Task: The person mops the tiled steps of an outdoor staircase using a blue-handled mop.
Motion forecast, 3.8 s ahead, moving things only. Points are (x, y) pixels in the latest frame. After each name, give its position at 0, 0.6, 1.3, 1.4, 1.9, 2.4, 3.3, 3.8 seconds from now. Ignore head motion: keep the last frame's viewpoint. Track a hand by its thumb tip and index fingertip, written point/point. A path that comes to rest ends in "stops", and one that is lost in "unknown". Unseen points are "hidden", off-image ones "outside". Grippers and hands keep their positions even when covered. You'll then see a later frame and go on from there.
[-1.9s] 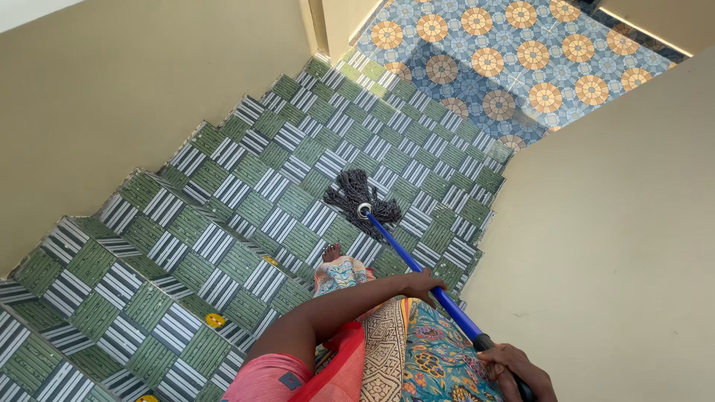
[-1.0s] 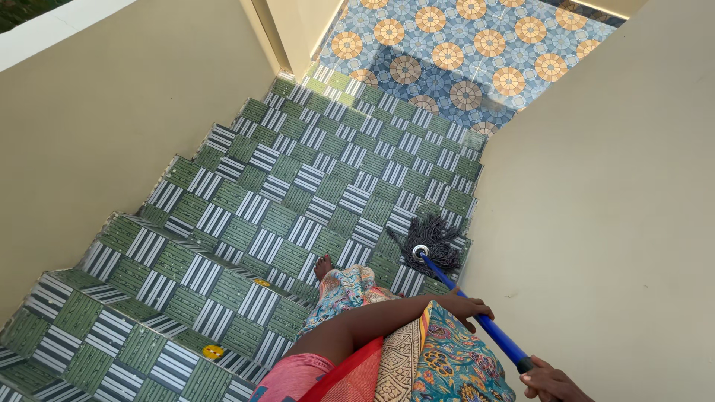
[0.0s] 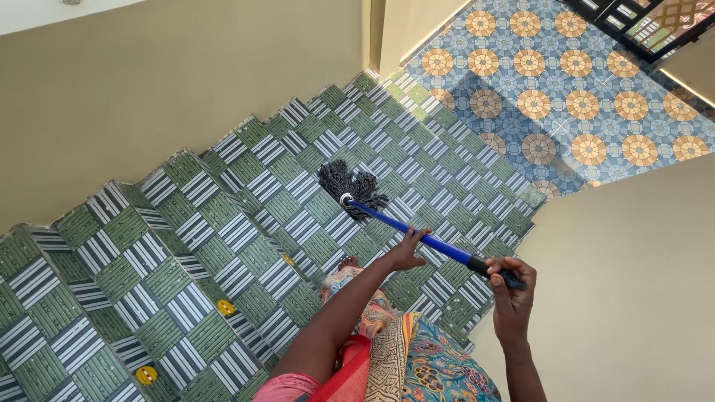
blue-handled string mop: (403, 228) (486, 321) (489, 320) (479, 306) (407, 246) (387, 230) (498, 328) (480, 316)
left hand: (427, 264)/(432, 229) (492, 370)/(533, 354) (501, 369)/(511, 360) (492, 356)/(503, 346) (432, 278)/(437, 266) (410, 264)/(416, 234) (516, 382)/(535, 374) (501, 367)/(514, 358)
right hand: (495, 277)/(506, 260) outside outside outside (494, 336)/(500, 330) (474, 307)/(479, 295) outside outside

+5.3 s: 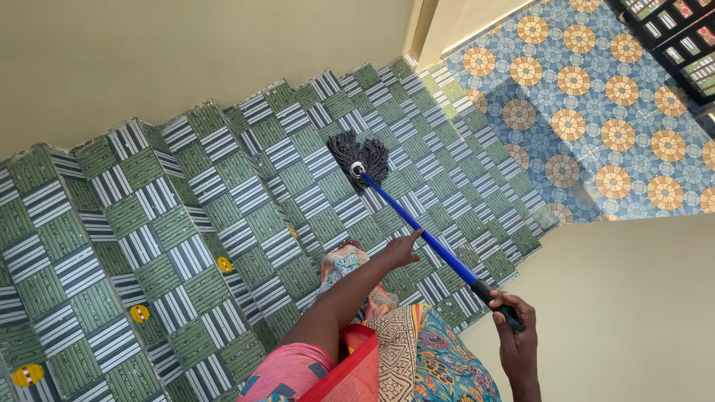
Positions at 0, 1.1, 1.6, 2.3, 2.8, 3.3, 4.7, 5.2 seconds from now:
blue-handled string mop: (411, 221) (499, 311) (423, 227) (425, 228) (493, 318) (493, 315) (449, 266) (479, 328)
left hand: (420, 261)/(423, 228) (498, 363)/(509, 352) (436, 266)/(441, 252) (432, 264)/(441, 247) (469, 354)/(488, 346) (473, 357)/(486, 347) (453, 311)/(465, 301) (475, 373)/(488, 365)
right hand: (495, 313)/(503, 296) outside (492, 332)/(494, 330) (497, 331)/(516, 320) outside (506, 400)/(523, 393) (509, 366)/(539, 360) outside

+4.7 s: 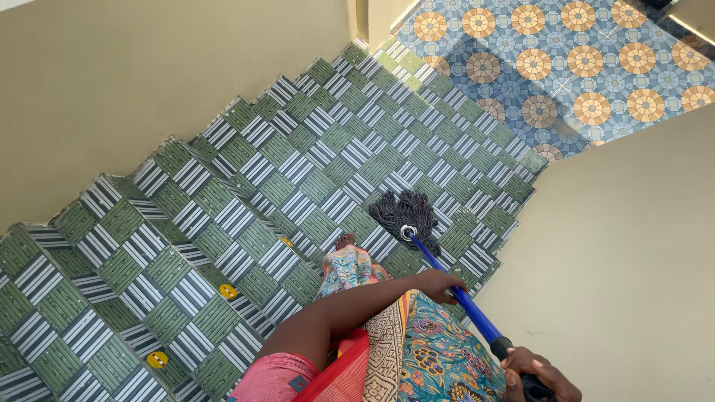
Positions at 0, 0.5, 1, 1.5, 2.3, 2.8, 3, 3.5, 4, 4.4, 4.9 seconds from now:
blue-handled string mop: (437, 266) (481, 320) (396, 276) (305, 232) (370, 253) (466, 328) (467, 330) (384, 250) (327, 206) (366, 223) (456, 274)
left hand: (453, 304)/(463, 291) (487, 363)/(499, 350) (436, 311)/(446, 295) (354, 238)/(354, 225) (412, 274)/(410, 250) (469, 338)/(483, 322) (468, 333)/(479, 318) (422, 281)/(425, 263) (360, 226)/(354, 203) (392, 262)/(394, 224) (446, 317)/(478, 292)
right hand: (514, 366)/(541, 355) outside/(535, 397) (484, 367)/(512, 366) (361, 296)/(372, 292) (457, 339)/(476, 321) (499, 359)/(515, 342) (484, 357)/(493, 342) (457, 336)/(474, 320) (374, 287)/(378, 265) (436, 311)/(441, 288) (511, 384)/(525, 365)

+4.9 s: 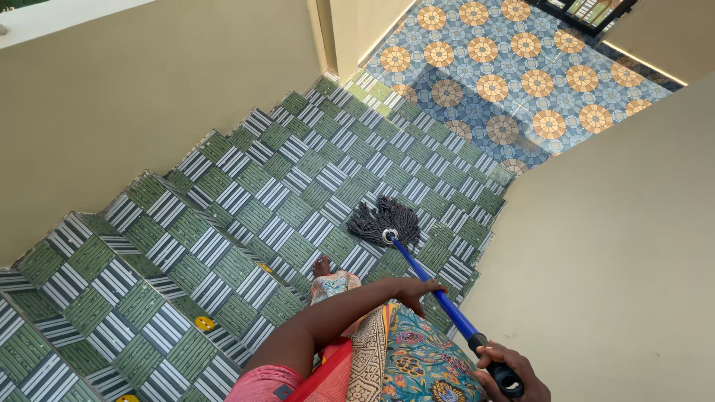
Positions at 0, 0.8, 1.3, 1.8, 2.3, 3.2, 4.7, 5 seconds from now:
blue-handled string mop: (423, 275) (440, 282) (345, 217) (318, 198) (380, 248) (324, 211) (418, 290) (426, 291)
left hand: (421, 320)/(449, 293) (466, 327)/(475, 312) (371, 245)/(371, 224) (341, 238)/(349, 211) (392, 293)/(408, 276) (353, 239)/(366, 234) (432, 331)/(453, 322) (440, 330)/(459, 323)
right hand: (478, 372)/(489, 351) (518, 352)/(528, 340) (409, 273)/(413, 263) (367, 269)/(372, 262) (392, 301)/(400, 294) (407, 278)/(410, 273) (450, 364)/(453, 352) (450, 359)/(452, 346)

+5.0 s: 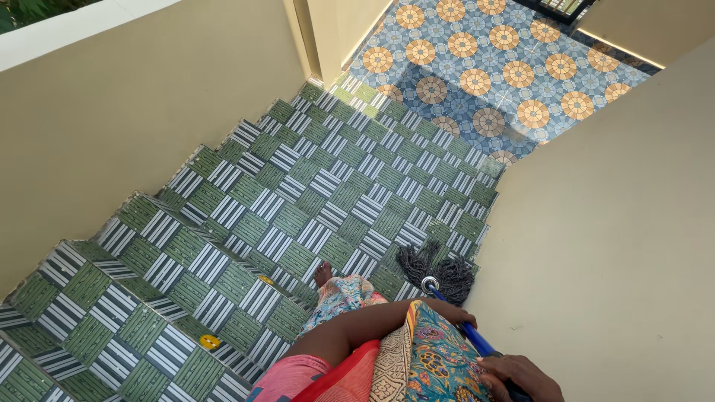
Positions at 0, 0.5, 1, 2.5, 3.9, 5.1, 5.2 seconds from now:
blue-handled string mop: (447, 304) (362, 245) (299, 215) (387, 270) (368, 273) (335, 259) (318, 253)
left hand: (462, 341)/(480, 331) (395, 277)/(403, 263) (330, 241)/(331, 225) (421, 303)/(426, 284) (401, 305)/(407, 280) (373, 282)/(375, 265) (360, 271)/(360, 257)
right hand: (485, 377)/(485, 362) (455, 310)/(458, 301) (363, 273)/(362, 267) (451, 328)/(449, 315) (408, 345)/(406, 335) (410, 321)/(409, 314) (388, 316)/(388, 309)

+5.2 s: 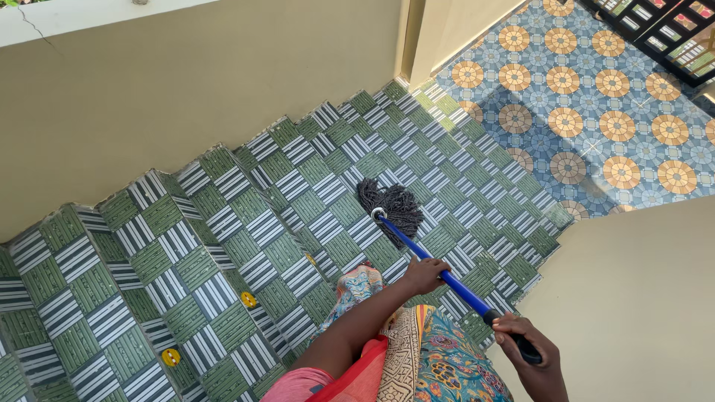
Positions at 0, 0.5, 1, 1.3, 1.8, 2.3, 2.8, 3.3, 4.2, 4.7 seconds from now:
blue-handled string mop: (421, 254) (407, 238) (478, 298) (534, 348) (533, 345) (438, 266) (377, 220) (427, 267) (419, 259) (361, 195)
left hand: (448, 283)/(450, 269) (429, 275)/(434, 256) (493, 354)/(506, 321) outside/(571, 391) outside/(560, 396) (468, 308)/(473, 292) (392, 252)/(391, 222) (446, 297)/(453, 278) (452, 297)/(455, 279) (390, 218)/(386, 204)
right hand: (497, 336)/(497, 329) (472, 332)/(470, 325) outside outside outside (539, 370)/(539, 362) (413, 294)/(411, 287) (484, 349)/(479, 341) (484, 313)/(486, 307) (403, 256)/(415, 231)

